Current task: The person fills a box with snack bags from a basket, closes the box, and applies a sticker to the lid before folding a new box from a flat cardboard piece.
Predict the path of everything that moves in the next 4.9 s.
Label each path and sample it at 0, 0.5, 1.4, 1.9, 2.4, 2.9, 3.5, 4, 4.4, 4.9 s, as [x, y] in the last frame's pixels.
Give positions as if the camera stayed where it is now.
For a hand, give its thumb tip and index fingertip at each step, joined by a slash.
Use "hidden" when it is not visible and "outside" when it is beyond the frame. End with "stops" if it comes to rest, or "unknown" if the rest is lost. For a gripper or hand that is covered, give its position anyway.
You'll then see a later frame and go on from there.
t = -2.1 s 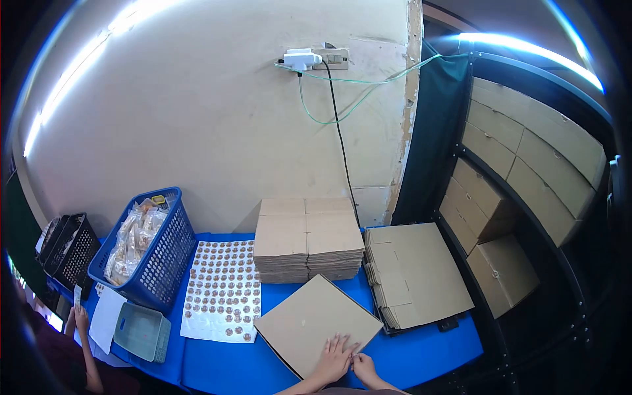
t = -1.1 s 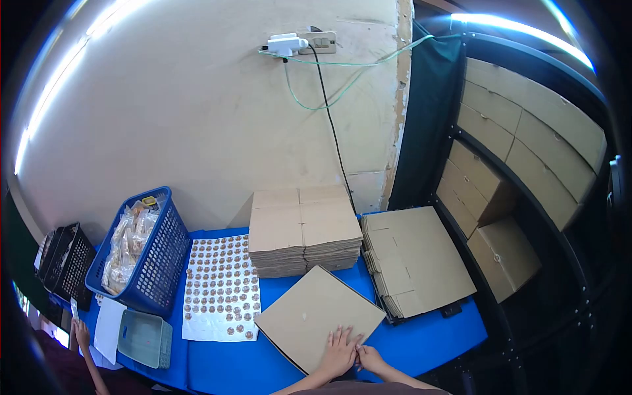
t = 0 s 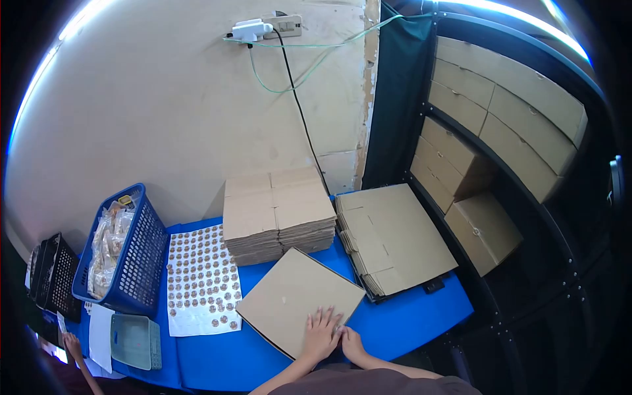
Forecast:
closed brown cardboard box: [299, 301] [299, 301] [299, 301] [298, 303] [307, 307] [319, 305] [331, 322] [415, 268] [501, 238] [497, 220]
left hand: [340, 329]/[341, 314] [341, 331]/[342, 315] [344, 330]/[341, 313] [342, 336]/[341, 315] [311, 347]/[296, 325] [292, 354]/[277, 339] [282, 374]/[269, 348] [335, 336]/[330, 296] [383, 297]/[376, 280] [394, 298]/[391, 277]
right hand: [342, 326]/[338, 335] [354, 319]/[346, 332] [376, 292]/[370, 302] [363, 297]/[367, 289] [358, 315]/[368, 293] [372, 328]/[373, 320] [393, 341]/[384, 328] [467, 318]/[453, 305] [527, 270]/[516, 265] [520, 243]/[526, 234]

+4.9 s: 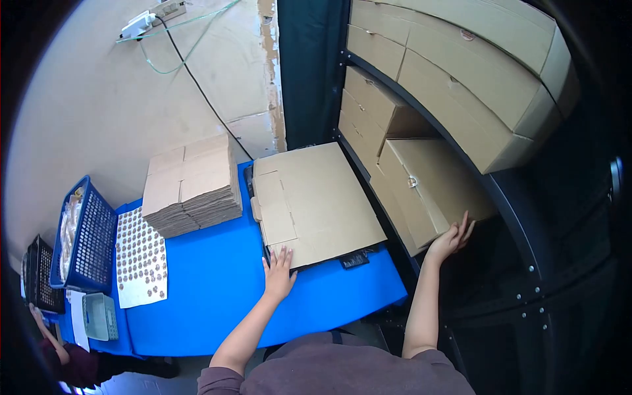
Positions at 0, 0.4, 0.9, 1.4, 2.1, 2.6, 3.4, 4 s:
closed brown cardboard box: [434, 190] [431, 179] stops
flat die-cut cardboard box blank: [316, 203] [312, 203] [299, 210] [271, 271] [269, 260] [191, 246] [190, 323] [191, 308]
left hand: [295, 274]/[290, 250] [293, 268]/[290, 251] [249, 257]/[251, 252] [199, 309]/[210, 308] [154, 310]/[155, 302] [104, 316]/[101, 308] [142, 388]/[153, 365] [144, 350]/[147, 340]
right hand: [459, 225]/[470, 214] [460, 216]/[460, 205] [461, 228]/[463, 219] [318, 275]/[315, 275] [277, 325]/[279, 311] [187, 322]/[188, 318] [97, 302]/[111, 300] [116, 301]/[123, 281]

